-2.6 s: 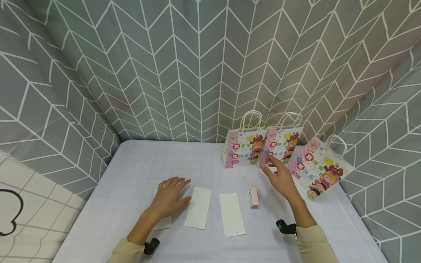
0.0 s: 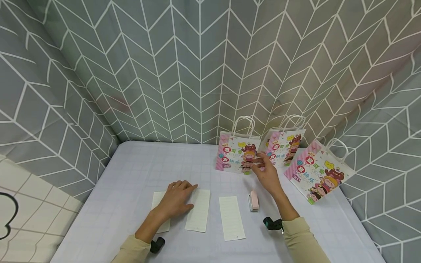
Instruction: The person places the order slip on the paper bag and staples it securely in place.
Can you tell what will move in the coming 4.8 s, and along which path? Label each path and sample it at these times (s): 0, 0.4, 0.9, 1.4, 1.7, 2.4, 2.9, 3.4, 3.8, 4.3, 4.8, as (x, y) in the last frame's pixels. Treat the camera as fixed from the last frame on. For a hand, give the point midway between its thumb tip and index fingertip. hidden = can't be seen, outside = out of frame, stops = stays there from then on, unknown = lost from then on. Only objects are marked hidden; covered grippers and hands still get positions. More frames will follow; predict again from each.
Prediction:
pink and white cartoon paper bag: (239, 153) (237, 155) (236, 156) (234, 159) (231, 160) (226, 163) (224, 165) (221, 167) (219, 169) (216, 171) (214, 173)
white paper order slip: (198, 210) (198, 210) (198, 217) (199, 216) (200, 215) (205, 209) (213, 197) (215, 186) (216, 179) (216, 175) (215, 170)
left hand: (194, 198) (194, 199) (194, 201) (196, 200) (198, 197) (205, 191) (211, 184) (210, 175) (208, 172) (207, 166) (206, 161)
right hand: (252, 160) (252, 163) (250, 165) (247, 166) (245, 168) (241, 170) (239, 171) (236, 172) (235, 173) (232, 175) (230, 176)

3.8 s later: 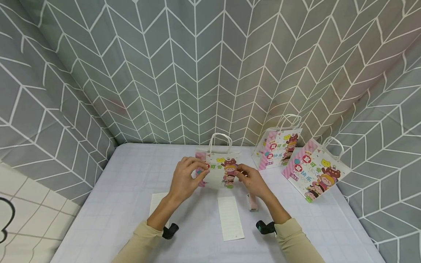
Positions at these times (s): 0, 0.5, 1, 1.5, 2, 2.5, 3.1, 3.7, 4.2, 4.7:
pink and white cartoon paper bag: (217, 169) (214, 171) (213, 173) stops
white paper order slip: (214, 179) (213, 176) (212, 170) stops
left hand: (206, 172) (205, 166) (204, 162) (202, 156) (203, 159) stops
right hand: (233, 173) (230, 175) (228, 176) (227, 177) (227, 177) (230, 159) (220, 160) stops

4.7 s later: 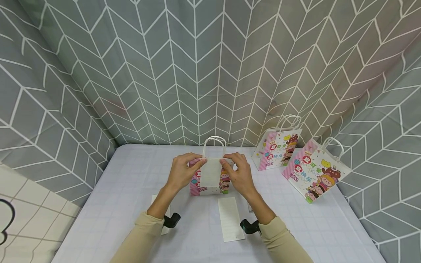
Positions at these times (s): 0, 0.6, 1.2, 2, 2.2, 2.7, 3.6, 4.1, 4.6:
right hand: (220, 161) (222, 161) (229, 162) (245, 175) (248, 179) (254, 192) (252, 202) (248, 202) (246, 201)

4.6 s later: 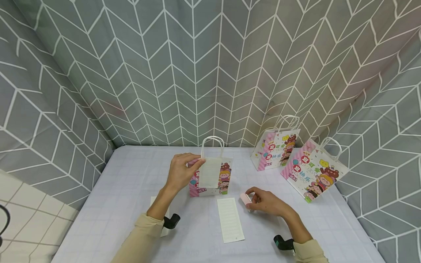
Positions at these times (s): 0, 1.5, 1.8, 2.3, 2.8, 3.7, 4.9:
small pink stapler: (247, 202) (247, 202) (245, 201) (246, 198) (245, 193) (243, 190) (242, 181)
right hand: (246, 202) (244, 202) (244, 203) (244, 200) (242, 196) (240, 193) (240, 183)

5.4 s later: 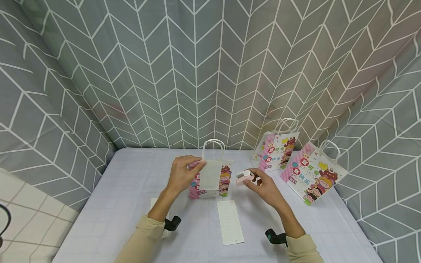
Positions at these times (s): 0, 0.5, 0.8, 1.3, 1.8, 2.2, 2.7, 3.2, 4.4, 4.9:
small pink stapler: (245, 177) (247, 169) (245, 163) (243, 155) (237, 151) (230, 149) (224, 150) (220, 154) (217, 157) (217, 158)
right hand: (244, 178) (247, 169) (245, 164) (242, 156) (237, 151) (229, 149) (223, 150) (217, 154) (213, 158) (213, 159)

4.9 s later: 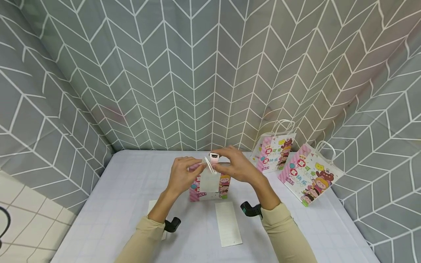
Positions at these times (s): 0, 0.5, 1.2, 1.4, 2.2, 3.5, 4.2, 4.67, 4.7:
right hand: (210, 161) (209, 161) (209, 161) (210, 164) (212, 168) stops

